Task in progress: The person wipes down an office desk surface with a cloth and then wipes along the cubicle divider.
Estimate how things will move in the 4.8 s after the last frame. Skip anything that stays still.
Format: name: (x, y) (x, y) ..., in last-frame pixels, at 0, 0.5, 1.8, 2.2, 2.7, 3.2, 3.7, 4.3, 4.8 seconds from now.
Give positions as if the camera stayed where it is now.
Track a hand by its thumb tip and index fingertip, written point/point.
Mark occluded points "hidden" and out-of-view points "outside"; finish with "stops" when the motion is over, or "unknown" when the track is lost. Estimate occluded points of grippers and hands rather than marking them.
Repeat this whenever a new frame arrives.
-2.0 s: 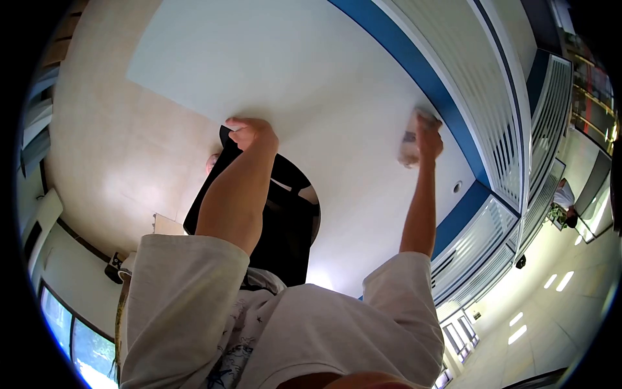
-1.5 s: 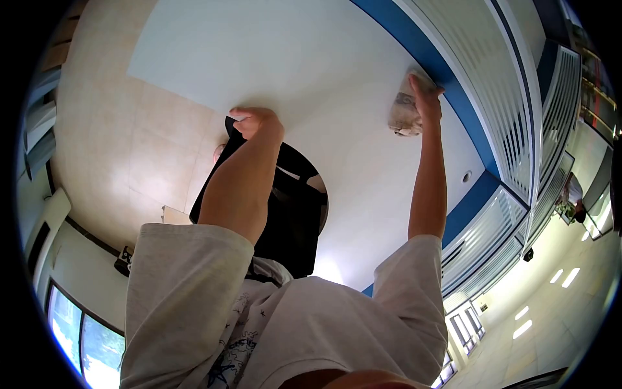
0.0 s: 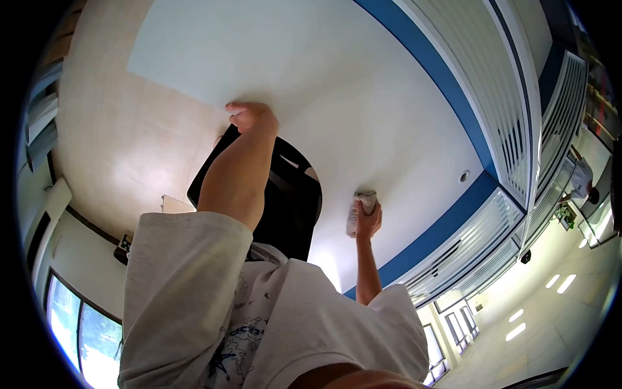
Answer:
beige cleaning cloth: (360, 210) (351, 116) (334, 107) (331, 108) (359, 74) (335, 74) (339, 117) (320, 90) (319, 87)
right hand: (358, 201)/(375, 198) (333, 106)/(356, 96) (317, 85)/(343, 67) (315, 79)/(350, 67) (313, 77)/(322, 48) (309, 76)/(323, 44) (327, 91)/(353, 71) (299, 66)/(300, 58) (299, 62)/(303, 53)

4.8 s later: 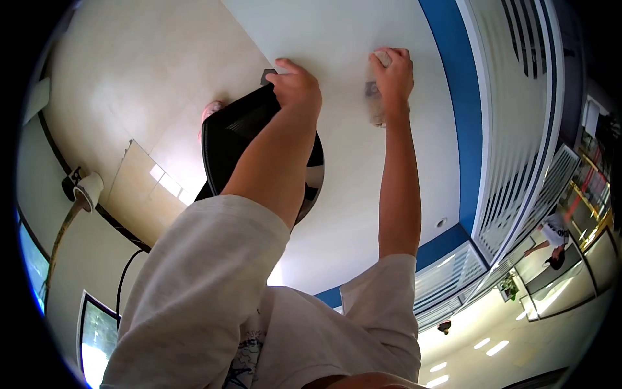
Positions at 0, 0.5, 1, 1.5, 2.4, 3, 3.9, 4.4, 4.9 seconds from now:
beige cleaning cloth: (377, 88) (381, 136) (389, 68) (379, 64) (359, 143) (364, 106) (256, 17) (264, 16) outside
left hand: (279, 58)/(284, 78) (279, 61)/(285, 78) (278, 58)/(281, 78) (277, 59)/(281, 79) (276, 61)/(282, 80) (277, 60)/(285, 79) (296, 65)/(302, 85) (299, 66)/(293, 68) (173, 5)/(185, 13)
right hand: (371, 57)/(378, 52) (378, 107)/(383, 103) (364, 43)/(369, 37) (352, 33)/(374, 23) (337, 123)/(361, 126) (348, 79)/(370, 85) (226, 17)/(246, 1) (232, 16)/(251, 1) outside

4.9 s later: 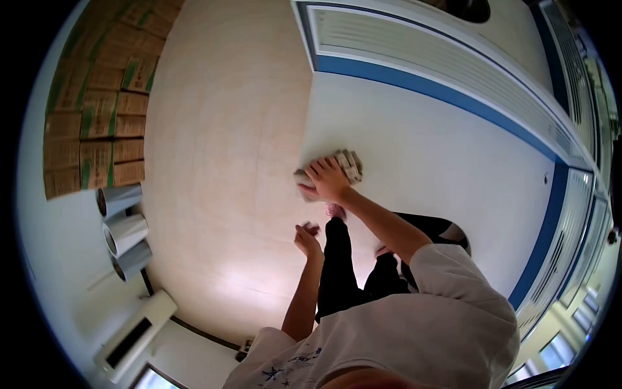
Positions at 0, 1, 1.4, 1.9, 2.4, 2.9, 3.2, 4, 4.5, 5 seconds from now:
beige cleaning cloth: (332, 172) (413, 185) (402, 177) (405, 123) (334, 177) (447, 216) (479, 263) (364, 353) (317, 361) (353, 384)
left hand: (298, 223)/(309, 221) (305, 140)/(302, 138) (307, 142)/(303, 140) (305, 142)/(302, 137) (301, 143)/(302, 140) (306, 141)/(303, 143) (329, 179)/(320, 159) (414, 359)/(408, 356) (394, 387)/(390, 387) outside
right hand: (301, 182)/(309, 167) (402, 175)/(424, 180) (385, 176)/(401, 175) (397, 107)/(415, 117) (327, 183)/(344, 159) (441, 218)/(458, 207) (479, 260)/(485, 256) (368, 353)/(367, 352) (323, 362)/(315, 360) (358, 386)/(349, 383)

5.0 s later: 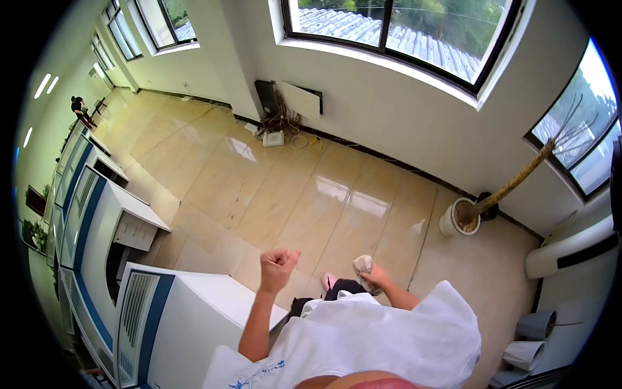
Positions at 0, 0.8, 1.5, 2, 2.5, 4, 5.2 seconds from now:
beige cleaning cloth: (365, 271) (233, 242) (152, 209) (113, 266) (116, 285) (135, 313) (131, 310)
left hand: (298, 253)/(279, 269) (114, 153)/(113, 137) (82, 149)/(76, 149) (117, 276)/(120, 274) (123, 306)/(127, 301) (135, 332)/(142, 328) (137, 330)/(144, 330)
right hand: (358, 275)/(371, 267) (290, 201)/(297, 187) (145, 212)/(152, 213) (108, 264)/(111, 271) (108, 279)/(108, 281) (122, 318)/(126, 316) (117, 312)/(120, 308)

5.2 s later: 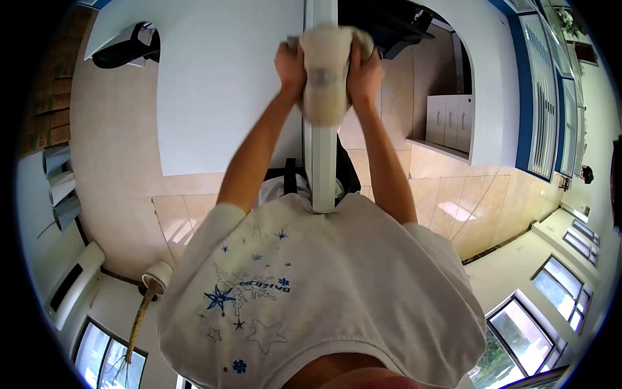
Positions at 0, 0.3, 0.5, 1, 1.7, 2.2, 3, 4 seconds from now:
beige cleaning cloth: (327, 74) (322, 5) (320, 6) (323, 17) (322, 109) (323, 113) (322, 113) (323, 104)
left hand: (301, 40)/(293, 49) outside outside (291, 12)/(288, 25) (299, 131)/(270, 89) (312, 153)/(302, 90) (316, 120)/(309, 99) (325, 107)/(317, 83)
right hand: (355, 42)/(361, 50) outside outside (349, 18)/(353, 30) (358, 117)/(382, 104) (329, 152)/(356, 91) (324, 121)/(331, 100) (333, 104)/(346, 71)

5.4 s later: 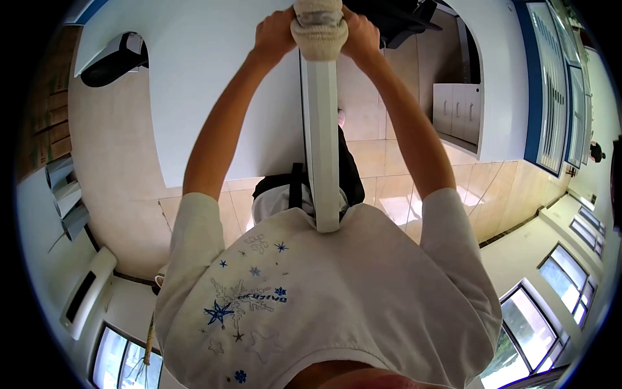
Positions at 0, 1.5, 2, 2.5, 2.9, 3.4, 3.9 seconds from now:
beige cleaning cloth: (319, 23) (325, 160) (332, 58) (314, 3) (331, 10) outside outside
left hand: (300, 29)/(295, 14) (313, 155)/(305, 138) (319, 64)/(309, 59) (296, 28)/(295, 19) (305, 35)/(302, 26) outside (289, 5)/outside
right hand: (326, 27)/(337, 16) (328, 158)/(339, 137) (318, 57)/(327, 50) (258, 19)/(265, 22) (285, 13)/(288, 17) outside (332, 0)/outside

